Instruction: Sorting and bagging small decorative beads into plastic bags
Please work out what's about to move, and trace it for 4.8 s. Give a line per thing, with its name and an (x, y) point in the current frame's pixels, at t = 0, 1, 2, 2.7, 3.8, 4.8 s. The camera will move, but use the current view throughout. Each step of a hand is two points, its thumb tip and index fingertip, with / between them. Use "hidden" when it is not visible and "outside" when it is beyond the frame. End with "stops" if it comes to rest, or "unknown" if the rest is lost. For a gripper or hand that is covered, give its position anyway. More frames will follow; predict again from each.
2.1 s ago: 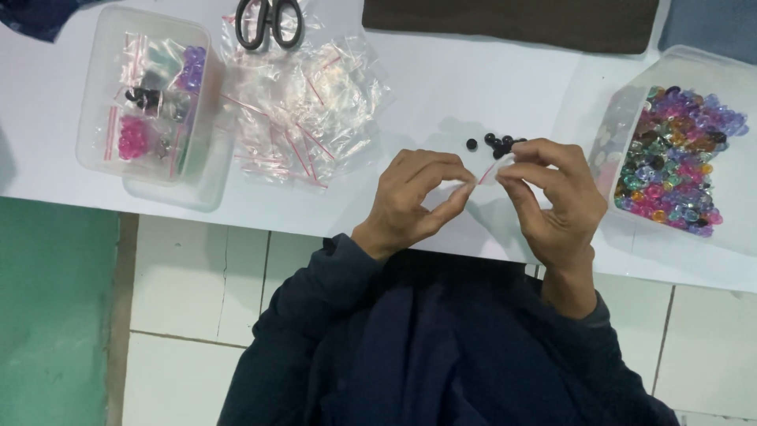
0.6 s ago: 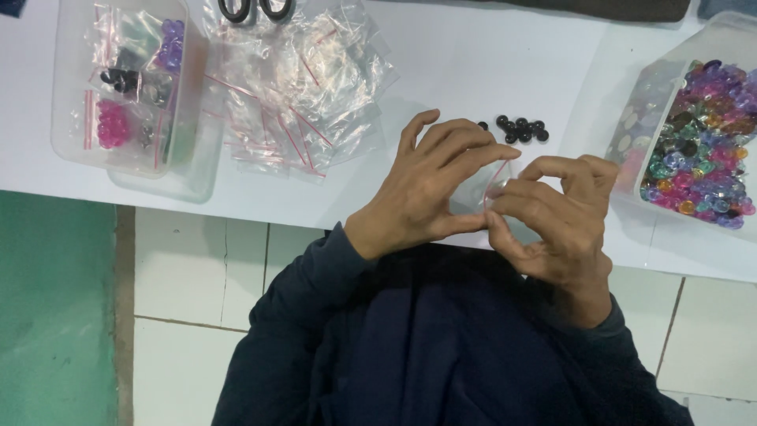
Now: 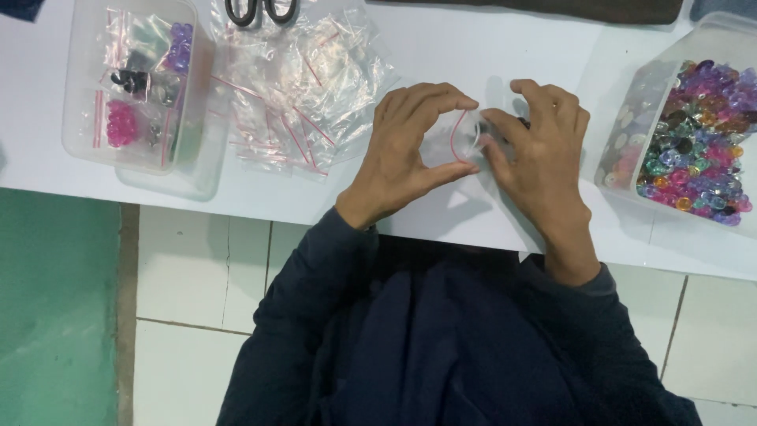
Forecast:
small clear zip bag with red seal: (464, 137) (432, 98) (455, 119) (444, 113) (461, 128) (469, 136)
bunch of black beads: (523, 123) (523, 123) (523, 123) (523, 123) (516, 140) (530, 139)
left hand: (481, 169)/(471, 107) (460, 130)/(430, 65) (481, 148)/(459, 88) (471, 138)/(444, 79) (482, 157)/(469, 98) (487, 158)/(476, 106)
right hand: (485, 133)/(488, 114) (502, 120)/(513, 107) (504, 122)/(513, 116) (527, 109)/(536, 108) (509, 143)/(511, 135) (512, 136)/(523, 121)

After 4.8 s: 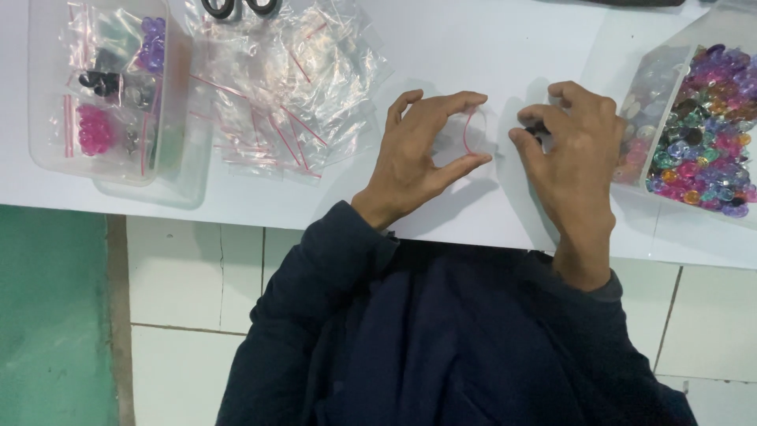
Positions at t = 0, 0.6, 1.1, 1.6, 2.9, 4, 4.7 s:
small clear zip bag with red seal: (471, 134) (475, 143) (456, 132) (478, 155) (468, 139) (465, 139) (471, 133)
bunch of black beads: (536, 128) (536, 128) (542, 132) (549, 135) (531, 127) (545, 124) (444, 148)
left hand: (491, 157)/(478, 102) (499, 174)/(494, 114) (484, 162)/(458, 97) (499, 179)/(492, 118) (492, 168)/(473, 105) (488, 166)/(469, 106) (493, 176)/(470, 91)
right hand: (514, 130)/(525, 113) (508, 146)/(523, 123) (535, 147)/(537, 138) (547, 138)/(551, 120) (529, 135)/(537, 126) (539, 122)/(534, 116) (484, 145)/(486, 136)

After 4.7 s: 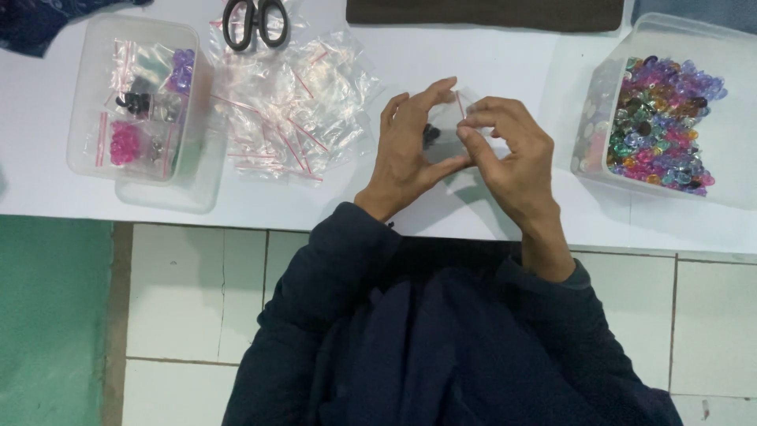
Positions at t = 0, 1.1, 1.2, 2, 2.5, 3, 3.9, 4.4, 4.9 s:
small clear zip bag with red seal: (452, 121) (480, 58) (479, 47) (467, 45) (473, 52) (476, 46) (471, 54) (474, 63) (476, 71)
bunch of black beads: (431, 135) (464, 81) (471, 65) (453, 76) (465, 82) (465, 81) (460, 89) (460, 87) (475, 97)
left hand: (475, 159)/(448, 85) (470, 66)/(468, 56) (469, 61)/(466, 54) (465, 88)/(463, 54) (463, 73)/(459, 74) (459, 64)/(456, 57) (455, 70)/(449, 75) (455, 88)/(447, 87) (465, 93)/(461, 94)
right hand: (463, 129)/(464, 121) (488, 57)/(519, 4) (483, 65)/outside (466, 72)/(472, 81) (472, 68)/(477, 58) (476, 69)/(478, 59) (464, 73)/(463, 74) (461, 72)/(463, 66) (467, 65)/(465, 64)

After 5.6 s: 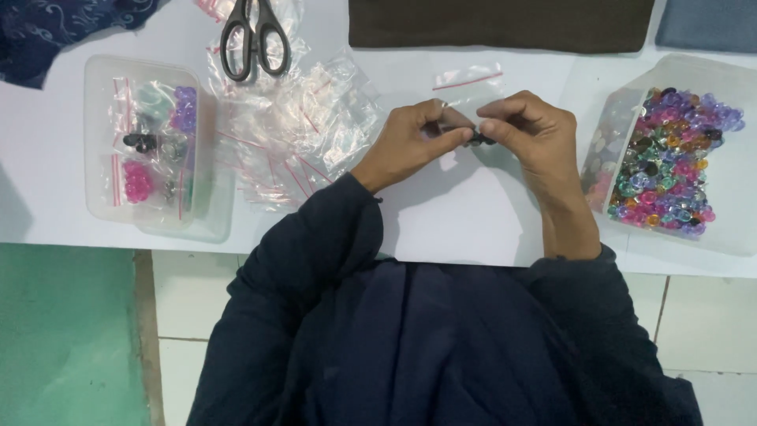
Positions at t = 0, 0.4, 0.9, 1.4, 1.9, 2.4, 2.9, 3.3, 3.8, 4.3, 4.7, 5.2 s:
small clear zip bag with red seal: (470, 104) (456, 94) (473, 103) (469, 105) (478, 110) (485, 127) (481, 118) (489, 106) (474, 110) (481, 117) (473, 118) (475, 113)
bunch of black beads: (479, 137) (467, 123) (459, 138) (467, 134) (476, 140) (475, 151) (475, 141) (472, 131) (461, 135) (472, 143) (467, 128) hidden
left hand: (474, 136)/(467, 129) (461, 113)/(465, 102) (462, 123)/(461, 109) (465, 130)/(461, 125) (466, 137)/(468, 134) (468, 148)/(461, 146) (469, 140)/(467, 140) (463, 123)/(469, 121) (461, 122)/(459, 122) (468, 134)/(467, 135) (465, 124)/(460, 106) (455, 112)/(457, 110)
right hand: (477, 124)/(480, 112) (485, 112)/(484, 108) (464, 127)/(468, 120) (468, 124)/(475, 115) (486, 113)/(491, 108) (480, 121)/(481, 112) (474, 124)/(478, 104) (476, 116)/(481, 115) (469, 124)/(473, 123) (476, 120)/(480, 117) (477, 119)/(480, 115) (494, 107)/(499, 100)

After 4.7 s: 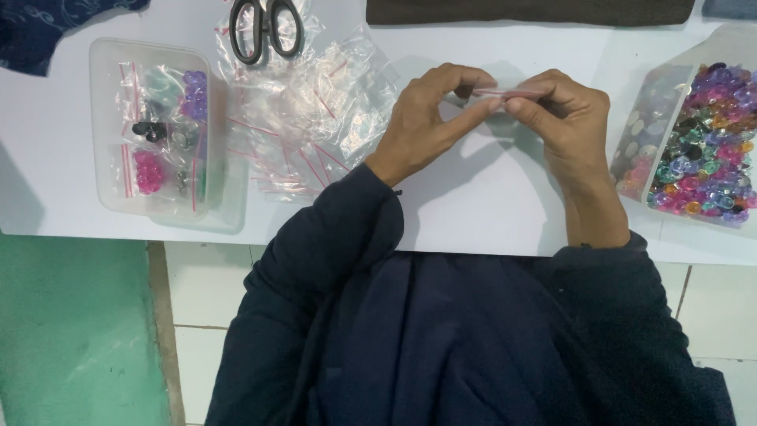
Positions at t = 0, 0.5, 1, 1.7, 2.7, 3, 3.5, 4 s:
small clear zip bag with red seal: (504, 99) (506, 94) (509, 93) (515, 96) (516, 100) (510, 108) (519, 112) (500, 110)
bunch of black beads: (497, 111) hidden hidden (507, 109) (502, 115) (493, 121) (477, 132) (463, 142)
left hand: (497, 107)/(491, 87) (487, 93)/(488, 91) (484, 88)/(483, 89) (492, 95)/(488, 100) (494, 99)/(491, 99) (504, 109)/(501, 112) (502, 113)/(498, 115) (483, 98)/(481, 99)
right hand: (507, 101)/(510, 97) (526, 87)/(531, 80) (534, 84)/(534, 83) (539, 85)/(545, 87) (548, 92)/(539, 88) (510, 105)/(514, 104) (492, 119)/(498, 114) (471, 135)/(471, 131)

